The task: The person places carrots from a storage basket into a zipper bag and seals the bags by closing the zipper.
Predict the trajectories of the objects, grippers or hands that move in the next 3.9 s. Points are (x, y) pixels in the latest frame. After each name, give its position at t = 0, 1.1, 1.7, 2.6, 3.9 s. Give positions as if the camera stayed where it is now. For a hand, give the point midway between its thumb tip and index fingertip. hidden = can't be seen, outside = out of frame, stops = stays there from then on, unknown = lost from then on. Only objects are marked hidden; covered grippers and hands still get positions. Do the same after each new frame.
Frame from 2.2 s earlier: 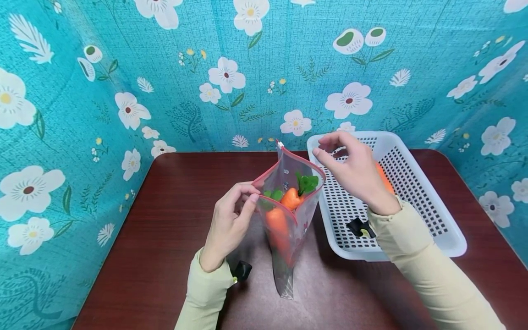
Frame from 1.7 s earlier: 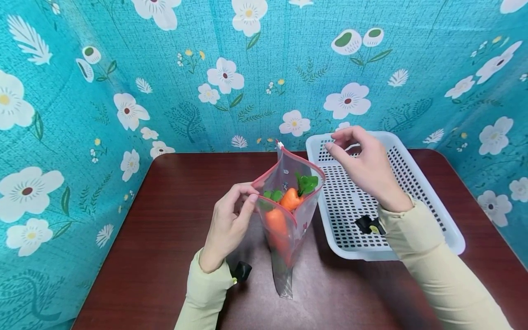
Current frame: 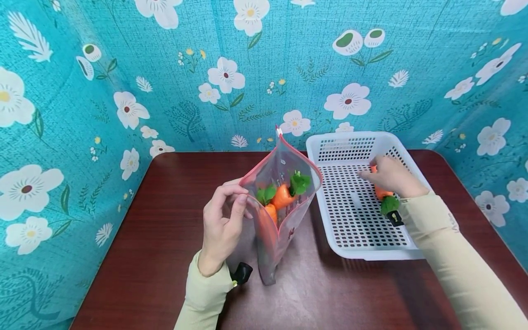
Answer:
clear zipper bag with red seal: (280, 209) (282, 208) (295, 217) (297, 224) (295, 222)
orange carrot with green leaves: (380, 183) (378, 180) (379, 180) (376, 181) (360, 186)
left hand: (253, 195) (254, 197) (275, 205) (284, 214) (275, 210)
right hand: (370, 172) (380, 190) (383, 189) (382, 187) (365, 192)

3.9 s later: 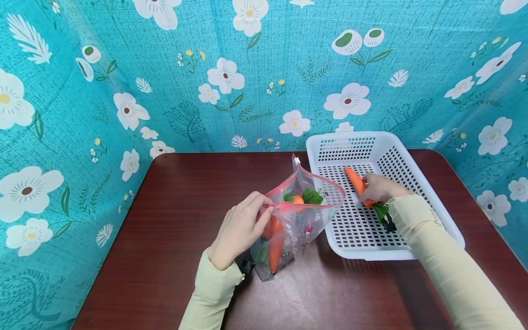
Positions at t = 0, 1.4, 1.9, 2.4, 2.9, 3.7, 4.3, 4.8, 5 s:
orange carrot with green leaves: (360, 186) (362, 170) (361, 166) (364, 159) (372, 152) (375, 139) (381, 134) (389, 122) (402, 116)
left hand: (275, 210) (280, 205) (280, 204) (278, 203) (278, 201) stops
right hand: (365, 192) (365, 176) (364, 173) (365, 167) (371, 158) (373, 143) (377, 136) (386, 125) (395, 119)

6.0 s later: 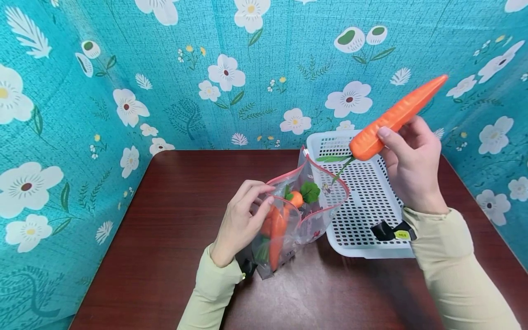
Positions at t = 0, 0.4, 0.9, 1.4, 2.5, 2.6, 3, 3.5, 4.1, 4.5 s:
orange carrot with green leaves: (395, 118) (382, 126) (363, 138) (342, 152) (312, 203) (312, 203) (307, 203) (306, 202) hidden hidden
left hand: (279, 196) (279, 197) (279, 197) (276, 194) (280, 197) (279, 196) (275, 196) (288, 197) (303, 210) (294, 199)
right hand: (389, 122) (376, 129) (360, 142) (341, 155) (342, 164) (341, 166) (333, 178) (323, 184) (306, 185) (304, 188)

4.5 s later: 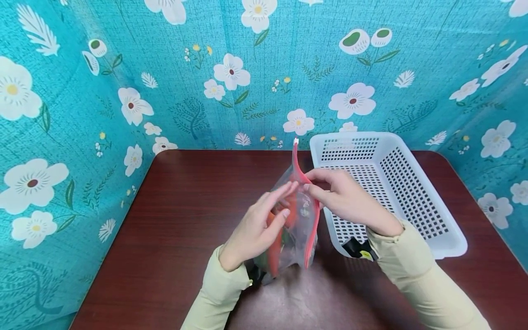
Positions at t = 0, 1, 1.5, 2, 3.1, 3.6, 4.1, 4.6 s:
clear zipper bag with red seal: (290, 222) (281, 236) (265, 222) (259, 193) stops
orange carrot with green leaves: hidden (260, 215) (243, 211) (240, 194) (239, 195) (237, 195) hidden hidden
left hand: (295, 199) (237, 178) (216, 173) (199, 171) stops
right hand: (305, 188) (284, 209) (325, 216) (321, 174) (254, 163) (222, 164) (202, 166) (200, 166)

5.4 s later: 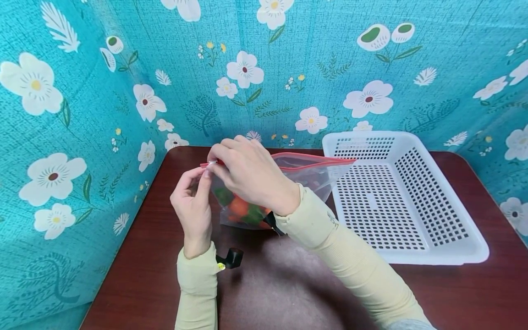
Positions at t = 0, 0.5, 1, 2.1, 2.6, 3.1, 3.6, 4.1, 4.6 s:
left hand: (213, 168) (213, 169) (213, 169) (213, 169) (212, 170) (204, 169) (204, 169) (201, 167) (199, 168)
right hand: (215, 167) (216, 168) (217, 167) (219, 167) (219, 170) (224, 167) (232, 165) (243, 162) (255, 162)

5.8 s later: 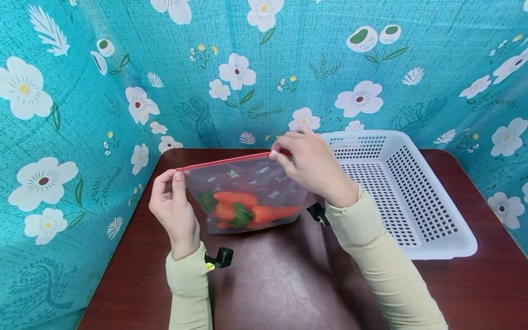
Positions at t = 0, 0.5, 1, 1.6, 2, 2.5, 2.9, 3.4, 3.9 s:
orange carrot with green leaves: (237, 199) (235, 198) (235, 198) (233, 199) (233, 199) (232, 200) (231, 199) (230, 202) (225, 203)
left hand: (184, 170) (183, 169) (182, 170) (179, 170) (178, 170) (178, 171) (182, 168) (207, 205) (208, 196)
right hand: (277, 155) (285, 153) (293, 152) (302, 151) (313, 151) (315, 152) (312, 150) (296, 178) (295, 193)

